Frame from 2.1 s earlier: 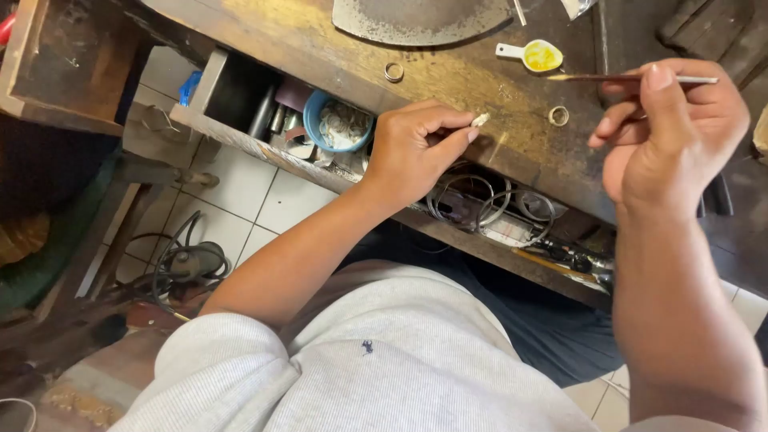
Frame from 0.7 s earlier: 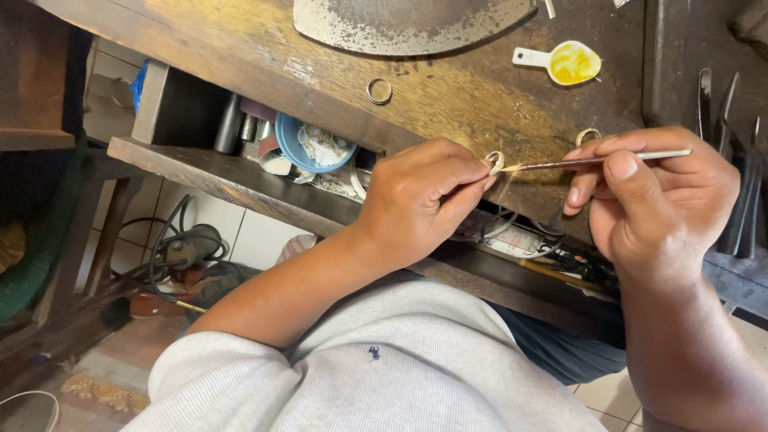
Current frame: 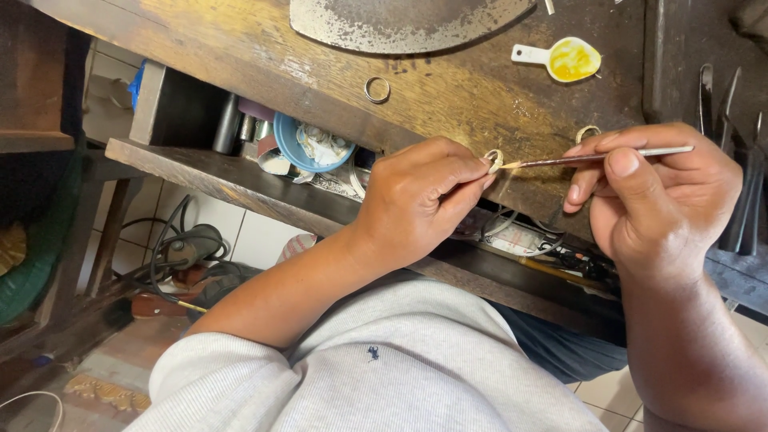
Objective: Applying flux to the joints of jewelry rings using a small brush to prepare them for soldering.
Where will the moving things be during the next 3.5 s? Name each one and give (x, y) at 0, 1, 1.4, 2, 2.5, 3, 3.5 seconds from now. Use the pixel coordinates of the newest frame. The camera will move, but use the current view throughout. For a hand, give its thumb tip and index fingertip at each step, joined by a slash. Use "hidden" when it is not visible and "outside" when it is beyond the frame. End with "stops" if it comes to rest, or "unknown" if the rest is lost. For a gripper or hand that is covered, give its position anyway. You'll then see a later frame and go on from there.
patterned silver ring: (493, 161) (467, 132) (469, 142) (473, 159) (485, 174) (480, 175) (459, 160)
small brush with red and silver handle: (596, 157) (628, 150) stops
left hand: (492, 175)/(488, 171) (456, 149)/(465, 140) (462, 152)/(471, 146) (463, 164)/(469, 142) (471, 171)/(478, 157) (472, 178)/(479, 160) (457, 169)/(455, 179)
right hand: (614, 148)/(600, 151) (652, 143)/(627, 149) (649, 141)/(628, 150) (648, 140)/(625, 150) (650, 142)/(628, 150) (647, 140)/(628, 147) (641, 138)/(630, 148)

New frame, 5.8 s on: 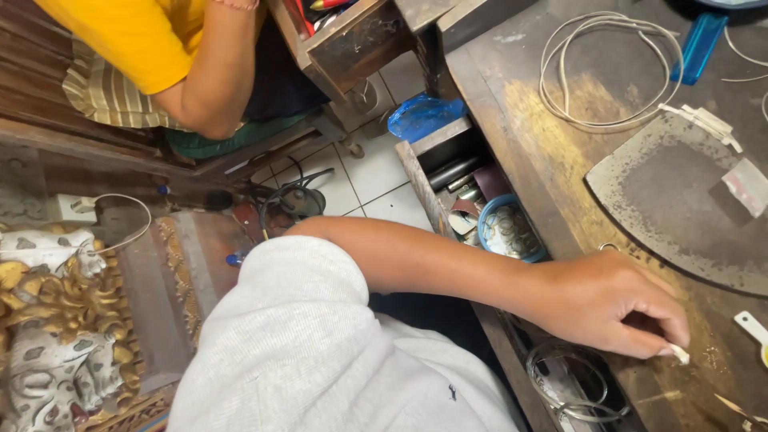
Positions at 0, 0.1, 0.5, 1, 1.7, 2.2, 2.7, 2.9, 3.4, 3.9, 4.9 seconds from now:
patterned silver ring: (679, 354) (715, 358) (764, 337) outside outside outside (756, 378) (757, 382) (748, 382) stops
left hand: (670, 344)/(683, 348) (699, 348)/(713, 350) (747, 336)/(754, 334) (761, 372)/(761, 372) outside outside/(767, 368) (738, 367)/(756, 373) (735, 372)/(753, 379) stops

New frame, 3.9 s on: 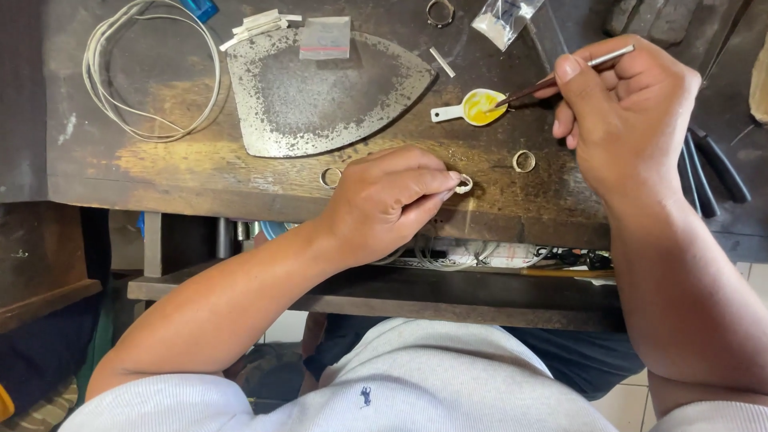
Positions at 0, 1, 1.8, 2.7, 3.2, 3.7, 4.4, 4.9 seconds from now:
small brush with red and silver handle: (564, 77) (565, 79) (577, 81) (594, 115) (555, 155) (545, 159) (577, 130) (560, 69)
right hand: (558, 60)/(559, 79) (560, 56)/(561, 79) (572, 63)/(575, 80) (600, 91)/(599, 108) (574, 139)/(566, 157) (562, 142)/(555, 155) (588, 112)/(581, 129) (558, 53)/(559, 66)

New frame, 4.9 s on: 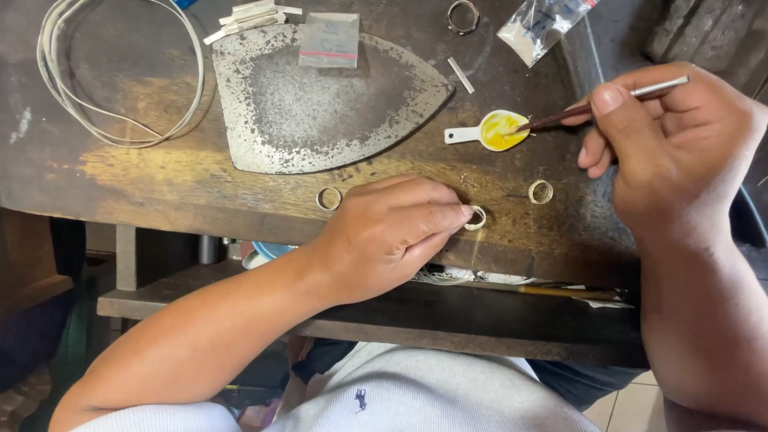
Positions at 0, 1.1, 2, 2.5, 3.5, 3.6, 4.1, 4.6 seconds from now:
small brush with red and silver handle: (599, 106) (601, 199) (581, 205) (594, 203) (595, 109) (596, 109) (609, 190) (578, 204)
right hand: (599, 87)/(599, 102) (624, 182)/(614, 191) (602, 192)/(590, 202) (619, 189)/(603, 195) (592, 91)/(592, 109) (593, 92)/(592, 107) (637, 172)/(625, 182) (598, 195)/(584, 196)

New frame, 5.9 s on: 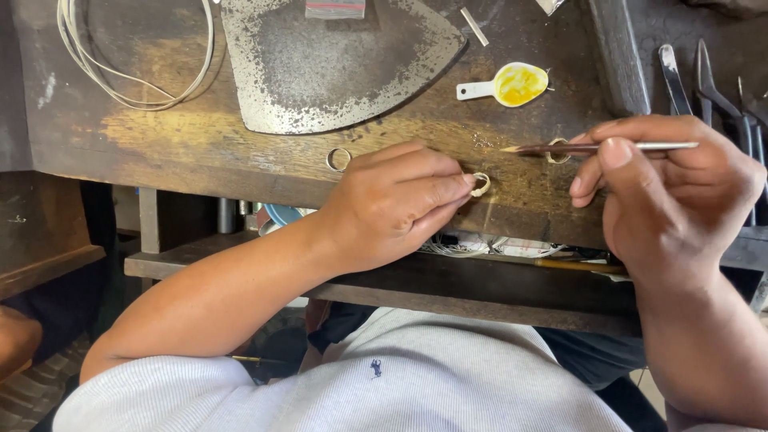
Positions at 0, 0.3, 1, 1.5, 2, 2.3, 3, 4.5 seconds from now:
small brush with red and silver handle: (600, 148) (575, 139) (573, 137) (577, 138) (578, 138) (584, 140) (588, 162) (584, 165)
left hand: (472, 193)/(470, 190) (471, 194)/(458, 200) (472, 189)/(459, 195) (468, 192)/(459, 195) (469, 190)/(457, 196) (469, 188)/(456, 196) (473, 188)/(470, 191) (474, 187)/(471, 191)
right hand: (612, 140)/(604, 135) (582, 134)/(584, 132) (582, 129)/(586, 130) (584, 125)/(586, 128) (589, 126)/(586, 130) (593, 128)/(585, 134) (609, 155)/(596, 154) (598, 170)/(590, 153)

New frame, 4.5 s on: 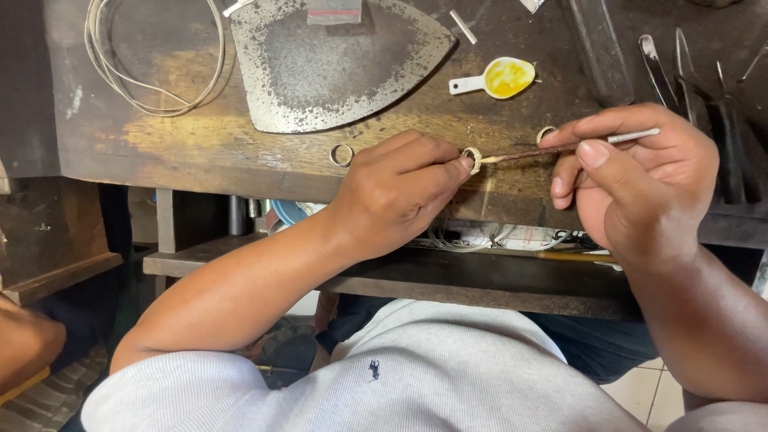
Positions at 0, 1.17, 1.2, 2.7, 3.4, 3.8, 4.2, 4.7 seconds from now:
right hand: (583, 150)/(575, 136) (583, 150)/(583, 135) (584, 150)/(582, 135) (598, 140)/(585, 142) (596, 138)/(584, 141) stops

